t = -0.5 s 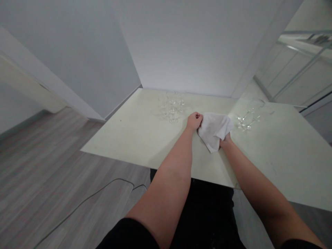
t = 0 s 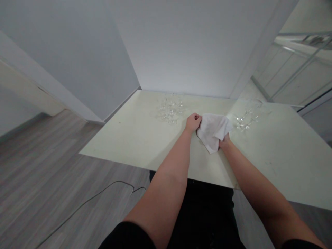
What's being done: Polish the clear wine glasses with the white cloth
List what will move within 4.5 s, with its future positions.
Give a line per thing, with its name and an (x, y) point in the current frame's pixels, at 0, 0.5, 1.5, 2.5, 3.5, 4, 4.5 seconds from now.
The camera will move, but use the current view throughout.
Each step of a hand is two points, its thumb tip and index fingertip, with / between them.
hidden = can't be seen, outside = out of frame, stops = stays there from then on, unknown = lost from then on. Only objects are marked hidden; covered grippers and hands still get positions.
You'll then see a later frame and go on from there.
white cloth: (213, 131) (213, 131) (212, 130) hidden (210, 130) (210, 134) (208, 136)
clear wine glass: (171, 112) (171, 112) (170, 109) (208, 125) stops
left hand: (201, 117)/(200, 119) (201, 117)/(200, 119) (177, 109)/(164, 108) (201, 131)/(206, 118) (201, 118)/(200, 121) (198, 118)/(198, 124) (195, 116)/(198, 124)

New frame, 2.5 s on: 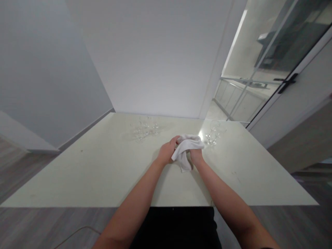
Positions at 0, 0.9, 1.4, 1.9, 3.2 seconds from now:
white cloth: hidden (185, 150) (184, 154) (183, 156) (187, 158)
left hand: (177, 152)/(180, 139) (175, 140)/(175, 142) (172, 140)/(174, 146) (170, 138)/(172, 145) (170, 138)/(172, 145)

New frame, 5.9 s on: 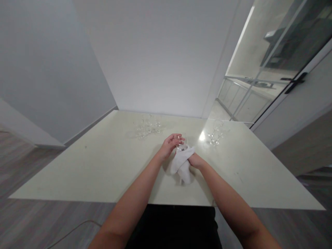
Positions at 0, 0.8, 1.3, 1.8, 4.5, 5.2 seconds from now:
white cloth: (182, 163) (182, 153) (184, 156) (178, 154) (189, 147) (190, 148)
clear wine glass: (181, 145) (174, 137) (179, 141) (220, 142) stops
left hand: (181, 140)/(181, 136) (181, 142)/(173, 128) (188, 147)/(177, 129) (229, 151)/(223, 138) (191, 147)/(190, 139) (163, 131)/(157, 129)
right hand: (179, 153)/(176, 154) (186, 145)/(182, 143) (186, 146)/(184, 144) (180, 147)/(178, 152) (187, 141)/(180, 146) (205, 137)/(189, 137)

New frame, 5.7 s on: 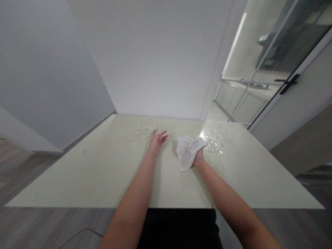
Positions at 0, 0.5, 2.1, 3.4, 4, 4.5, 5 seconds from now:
clear wine glass: (159, 131) (161, 132) (187, 145) stops
left hand: (163, 133)/(157, 130) (166, 132)/(161, 130) (180, 142)/(179, 145) (183, 145)/(180, 149) (186, 151)/(183, 148) (174, 135)/(178, 146) (184, 147)/(181, 148)
right hand: (201, 139)/(186, 139) (199, 138)/(186, 141) (190, 145)/(188, 143) (190, 144)/(189, 142) (192, 144)/(191, 141) (186, 147)/(185, 144) (190, 144)/(189, 142)

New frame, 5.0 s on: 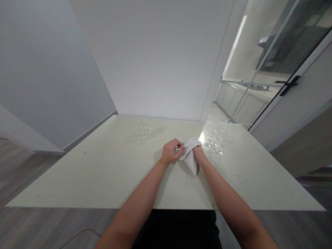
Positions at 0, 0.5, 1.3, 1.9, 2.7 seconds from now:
left hand: (185, 148)/(182, 149) (173, 135)/(176, 143) (173, 139)/(175, 145) (171, 137)/(174, 143) (171, 135)/(174, 142)
right hand: (190, 145)/(189, 143) (194, 141)/(186, 143) (183, 152)/(185, 149) unknown

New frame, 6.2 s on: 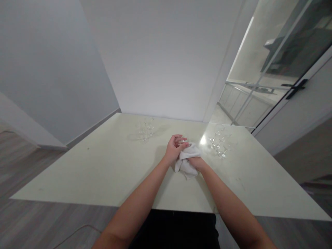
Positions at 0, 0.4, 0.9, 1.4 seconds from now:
clear wine glass: (183, 143) (177, 139) (190, 145) (193, 130)
left hand: (189, 143)/(182, 137) (184, 141)/(176, 133) (195, 154)/(189, 137) (201, 135)/(191, 125)
right hand: (183, 153)/(179, 151) (190, 146)/(185, 146) (184, 151)/(182, 149) unknown

